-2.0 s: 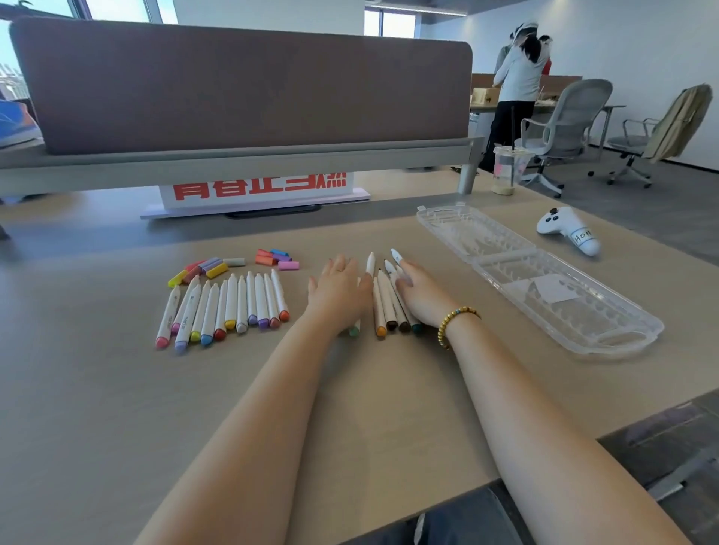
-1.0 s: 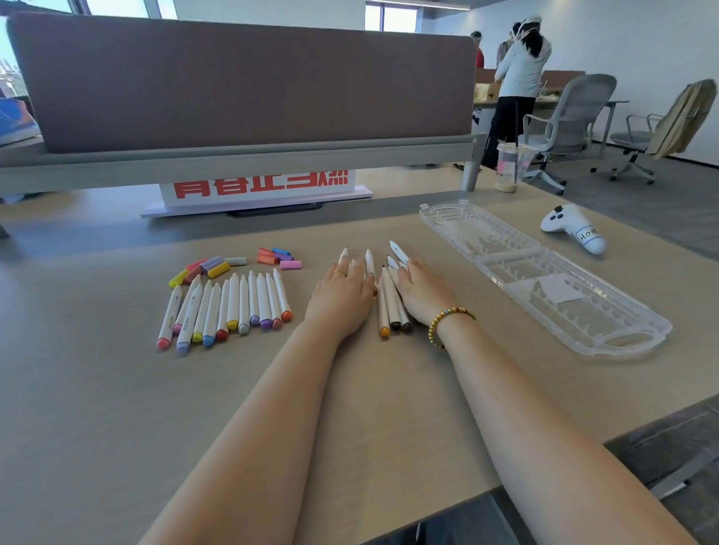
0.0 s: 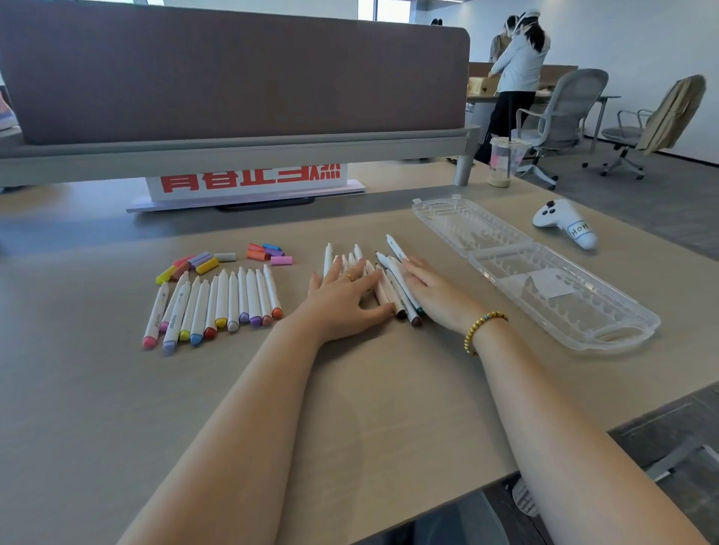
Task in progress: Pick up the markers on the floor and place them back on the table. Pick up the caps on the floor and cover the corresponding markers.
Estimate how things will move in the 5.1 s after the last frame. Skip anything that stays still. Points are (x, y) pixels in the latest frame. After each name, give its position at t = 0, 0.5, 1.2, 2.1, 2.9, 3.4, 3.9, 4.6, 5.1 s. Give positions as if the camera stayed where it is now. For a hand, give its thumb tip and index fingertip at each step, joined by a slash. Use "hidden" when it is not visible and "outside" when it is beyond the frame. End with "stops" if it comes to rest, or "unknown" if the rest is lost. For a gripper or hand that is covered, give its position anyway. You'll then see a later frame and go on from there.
bunch of white markers: (386, 287) (381, 283) (380, 278) (381, 266) (382, 261) (401, 278) hidden hidden hidden
white marker with blue end: (328, 261) (326, 260) (328, 256) (328, 258) (330, 255) (354, 278) hidden hidden hidden
left hand: (391, 303)/(382, 267) (396, 316)/(371, 260) (387, 307)/(354, 253) (389, 292)/(380, 262) (381, 281)/(378, 259) (535, 273)/(536, 260) outside outside outside
right hand: (405, 270)/(394, 255) (408, 251)/(405, 238) (389, 304)/(397, 258) (404, 277)/(395, 257) (413, 281)/(397, 265) (624, 306)/(588, 272) outside outside outside

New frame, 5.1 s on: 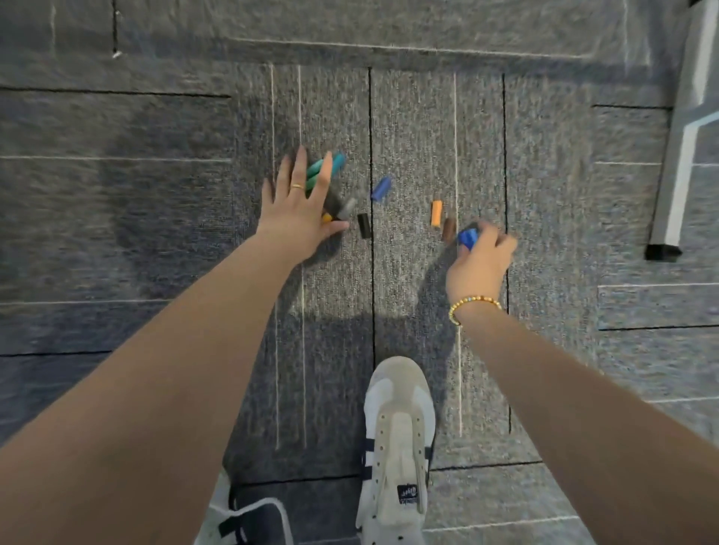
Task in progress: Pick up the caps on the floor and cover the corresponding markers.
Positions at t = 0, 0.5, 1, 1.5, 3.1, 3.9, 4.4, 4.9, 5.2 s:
handful of green, grey and yellow caps: (331, 189) (338, 181) hidden hidden (322, 213) (310, 210) (303, 210) (285, 204) (289, 209)
handful of blue, orange and black caps: (461, 233) (429, 206) (404, 208) (400, 193) (357, 215) (340, 221) (323, 229) (353, 217) (340, 241)
left hand: (345, 219)/(325, 148) (366, 194)/(347, 149) (345, 190)/(332, 166) (325, 198)/(336, 185) (311, 222)/(302, 206) (304, 229)/(299, 210) (307, 217)/(300, 212) (283, 205)/(275, 200) (288, 229)/(278, 208)
right hand: (469, 251)/(485, 222) (412, 204)/(436, 178) (428, 230)/(417, 186) (426, 215)/(410, 189) (362, 231)/(367, 218) (332, 222)/(349, 210) (346, 236)/(337, 221) (362, 233)/(359, 222) (356, 259)/(351, 241)

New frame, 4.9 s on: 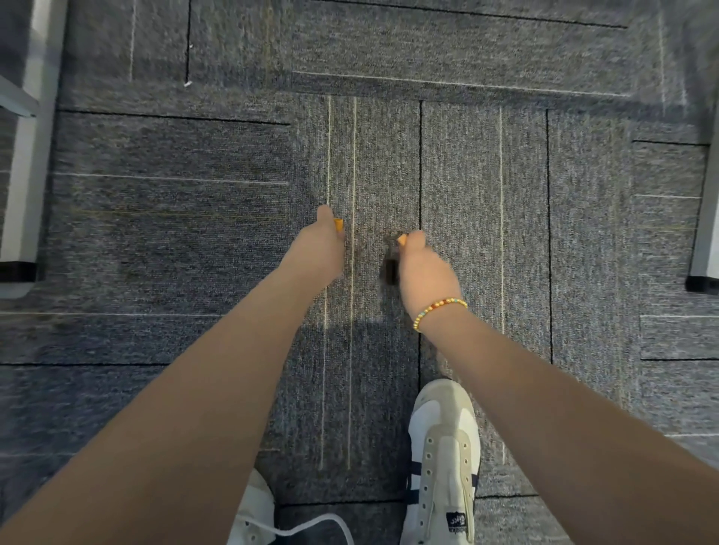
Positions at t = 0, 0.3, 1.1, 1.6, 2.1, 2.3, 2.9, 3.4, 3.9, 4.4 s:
handful of green, grey and yellow caps: (338, 226) (340, 231) (242, 119) hidden hidden hidden hidden hidden hidden hidden
handful of blue, orange and black caps: (402, 240) (389, 263) (361, 100) hidden hidden hidden hidden hidden hidden hidden
left hand: (337, 227)/(327, 221) (339, 250)/(328, 229) (235, 96)/(211, 103) unknown
right hand: (412, 257)/(408, 246) (406, 281)/(400, 263) (346, 122)/(364, 141) unknown

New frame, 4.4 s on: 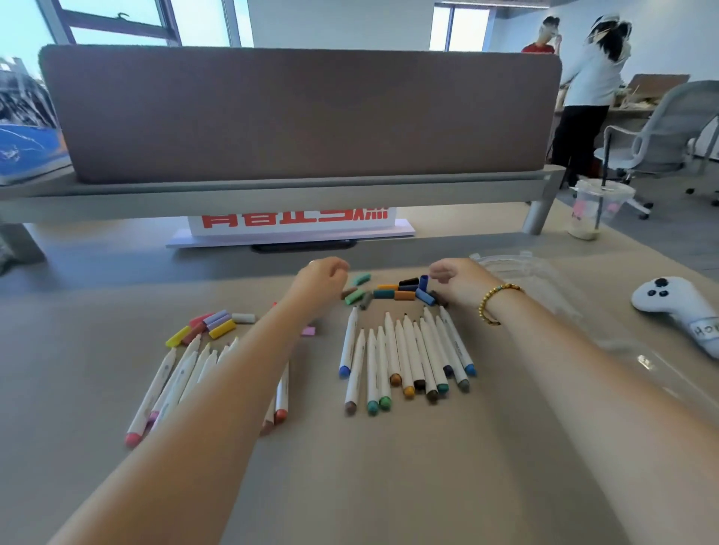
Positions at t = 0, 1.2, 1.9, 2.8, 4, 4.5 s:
white marker with blue end: (349, 342) (357, 319) (372, 308) (378, 356) (347, 362) hidden
white marker with brown end: (356, 371) (356, 371) (356, 371) (356, 371) (356, 371) (353, 329)
dark blue cap: (422, 283) hidden (429, 300) (404, 320) (353, 333) hidden
left hand: (341, 267)/(348, 263) (355, 319)/(340, 326) (374, 299)/(375, 301) (380, 334)/(386, 336) (348, 334)/(340, 324) (356, 332)/(339, 350)
right hand: (443, 285)/(428, 265) (409, 272)/(423, 280) (440, 292)/(422, 294) (418, 305)/(402, 306) (452, 307)/(435, 292) (408, 294)/(393, 285)

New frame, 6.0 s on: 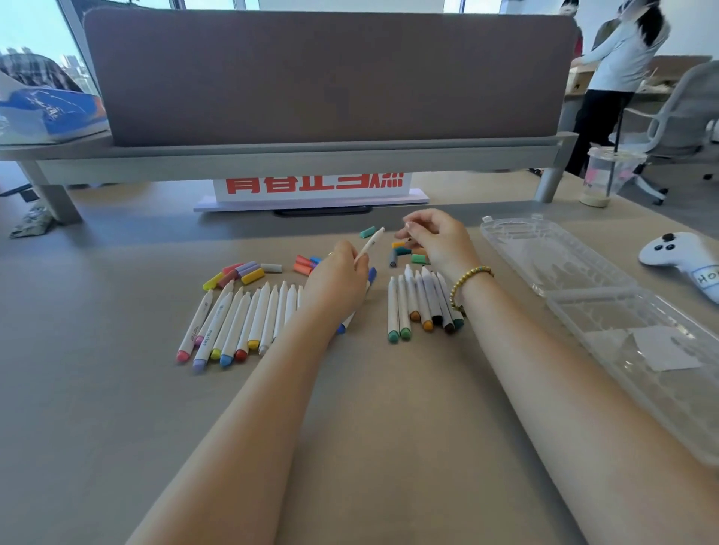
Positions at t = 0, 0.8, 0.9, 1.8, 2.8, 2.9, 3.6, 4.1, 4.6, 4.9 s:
white marker with brown end: (364, 249) (400, 284) (399, 286) (394, 284) (391, 290) (391, 289) (371, 287) (367, 301) (363, 314) (361, 321)
white marker with teal end: (392, 309) (392, 309) (392, 309) (392, 309) (392, 309) (392, 309) (392, 309) (392, 309) (414, 316) (407, 291)
brown cap: (402, 234) (443, 252) (440, 252) (435, 250) (424, 259) (420, 258) (375, 257) hidden hidden hidden
left hand: (361, 250)/(353, 259) (401, 277)/(409, 291) (401, 278)/(409, 291) (395, 279)/(404, 287) (400, 281)/(406, 291) (400, 278)/(404, 291) (380, 277)/(369, 265) (388, 279)/(376, 284) (399, 293)/(382, 292) (403, 286)/(384, 284)
right hand: (410, 222)/(402, 220) (451, 241)/(439, 248) (449, 241)/(436, 247) (439, 239)/(434, 247) (433, 238)/(411, 246) (429, 241)/(407, 246) (443, 238)/(437, 220) (460, 248)/(447, 239) (452, 243)/(439, 237) (445, 234)/(435, 230)

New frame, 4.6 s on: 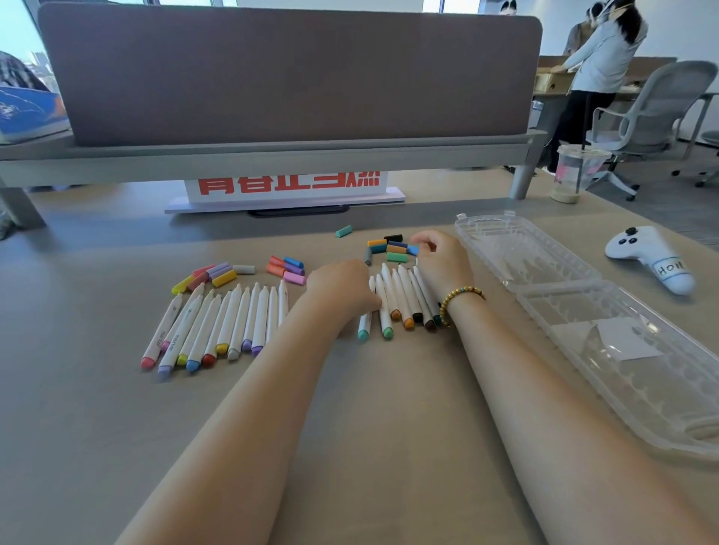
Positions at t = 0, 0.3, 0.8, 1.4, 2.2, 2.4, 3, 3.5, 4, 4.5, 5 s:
white marker with teal end: (366, 315) (361, 295) (336, 225) (320, 224) (356, 277) (355, 278) (350, 276) (368, 288) (358, 317) (352, 318) (352, 318)
white marker with green end: (383, 307) (383, 307) (383, 307) (383, 307) (383, 307) (383, 307) (383, 307) (383, 307) (383, 307) (378, 315) (357, 264)
teal cap: (343, 231) (343, 231) (343, 231) (353, 228) (407, 236) (398, 237) (382, 242) (381, 254) hidden hidden hidden
green cap: (397, 257) (397, 257) (397, 257) (397, 257) (397, 257) (397, 257) (397, 257) (397, 257) (397, 257) (397, 257) (395, 235)
left hand: (373, 292)/(355, 291) (376, 284)/(357, 283) (344, 240)/(339, 256) (339, 232)/(338, 250) (371, 271)/(367, 282) (371, 272)/(368, 282) (370, 256)/(376, 281) (375, 265)/(380, 292) (366, 278)/(352, 261) (382, 292)/(367, 293) (365, 247)/(360, 265)
right hand: (424, 240)/(413, 235) (418, 232)/(409, 228) (375, 227)/(367, 228) (353, 226)/(356, 225) (412, 227)/(406, 234) (405, 228)/(398, 234) (390, 230)/(381, 234) (384, 242)/(381, 259) (413, 242)/(404, 245) (401, 246)/(400, 250) (400, 237)/(400, 233)

